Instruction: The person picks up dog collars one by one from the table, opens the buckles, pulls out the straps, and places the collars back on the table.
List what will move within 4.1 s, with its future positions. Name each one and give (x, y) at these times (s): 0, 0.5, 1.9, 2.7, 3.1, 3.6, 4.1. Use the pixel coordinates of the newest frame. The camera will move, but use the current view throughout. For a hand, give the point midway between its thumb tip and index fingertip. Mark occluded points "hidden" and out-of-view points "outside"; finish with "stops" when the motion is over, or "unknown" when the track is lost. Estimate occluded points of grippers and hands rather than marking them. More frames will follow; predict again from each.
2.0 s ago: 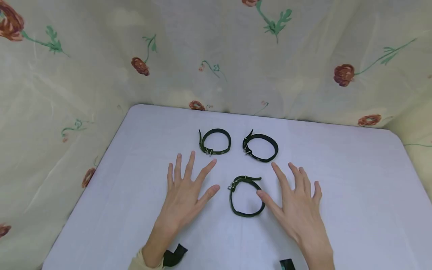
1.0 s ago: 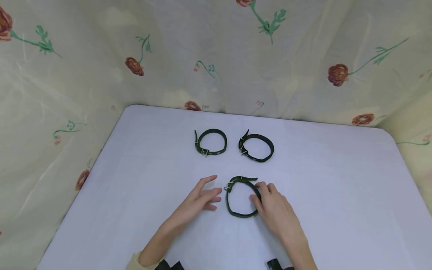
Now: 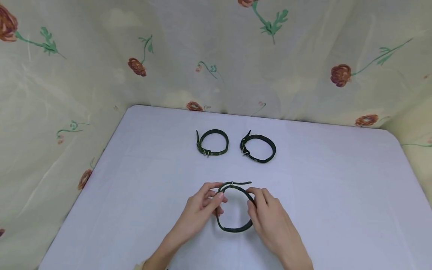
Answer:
left hand: (232, 186) (233, 184) (237, 192) (232, 187) (237, 191) (244, 198) (241, 195)
right hand: (254, 192) (247, 186) (243, 194) stops

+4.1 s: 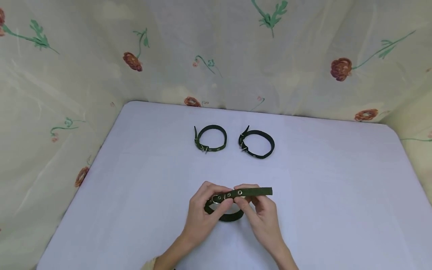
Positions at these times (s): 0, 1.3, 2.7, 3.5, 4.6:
green dog collar: (228, 203) (233, 210) (236, 204) (230, 207) (238, 212)
left hand: (239, 192) (237, 187) (233, 186) (233, 186) (202, 168)
right hand: (242, 189) (241, 192) (256, 184) (250, 189) (294, 173)

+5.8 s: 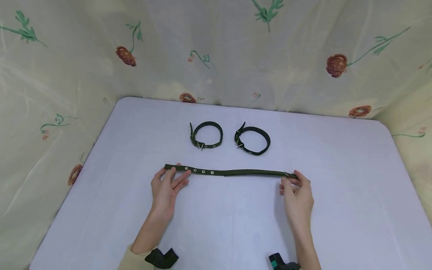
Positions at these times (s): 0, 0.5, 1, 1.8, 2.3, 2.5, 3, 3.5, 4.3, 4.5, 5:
black dog collar: (253, 140) (253, 140) (253, 140) (253, 140) (253, 139) (252, 144) (242, 170) (233, 194) (235, 195) stops
left hand: (183, 164) (178, 164) (185, 164) (237, 142) (239, 141) (238, 144) (233, 160) (236, 179) (235, 180) (232, 178) (236, 181)
right hand: (294, 171) (293, 177) (295, 175) (274, 141) (272, 140) (271, 144) (257, 170) (239, 179) (241, 182) stops

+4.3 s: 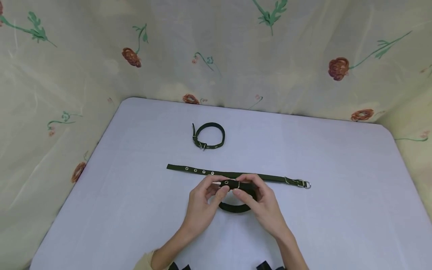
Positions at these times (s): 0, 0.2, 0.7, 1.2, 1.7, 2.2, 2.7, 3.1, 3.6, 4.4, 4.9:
black dog collar: (236, 195) (237, 195) (236, 196) (236, 196) (238, 195) (233, 194) (233, 193) (233, 194) (233, 196) (230, 203) (237, 196)

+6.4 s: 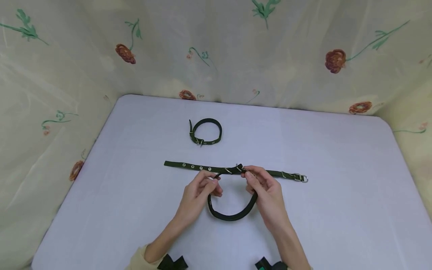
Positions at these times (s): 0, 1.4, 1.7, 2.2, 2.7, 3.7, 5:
black dog collar: (233, 197) (242, 185) (243, 170) (246, 172) (240, 180) (239, 180) (235, 183)
left hand: (226, 177) (187, 159) (184, 157) (185, 161) (184, 166) (183, 169) (195, 137)
right hand: (250, 169) (304, 158) (315, 160) (314, 163) (299, 179) (306, 180) (240, 140)

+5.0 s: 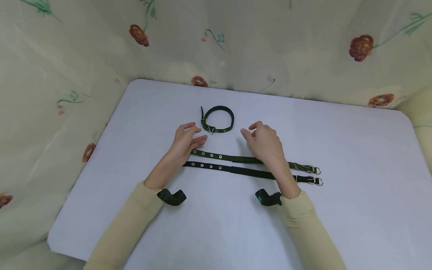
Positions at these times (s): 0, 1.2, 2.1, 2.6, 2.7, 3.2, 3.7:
green dog collar: (218, 119) (232, 140) (243, 183) stops
left hand: (206, 126) (224, 140) (242, 170) (238, 164) (238, 164) (240, 168) (235, 163)
right hand: (253, 131) (248, 140) (245, 170) (248, 168) (247, 168) (247, 169) (252, 167)

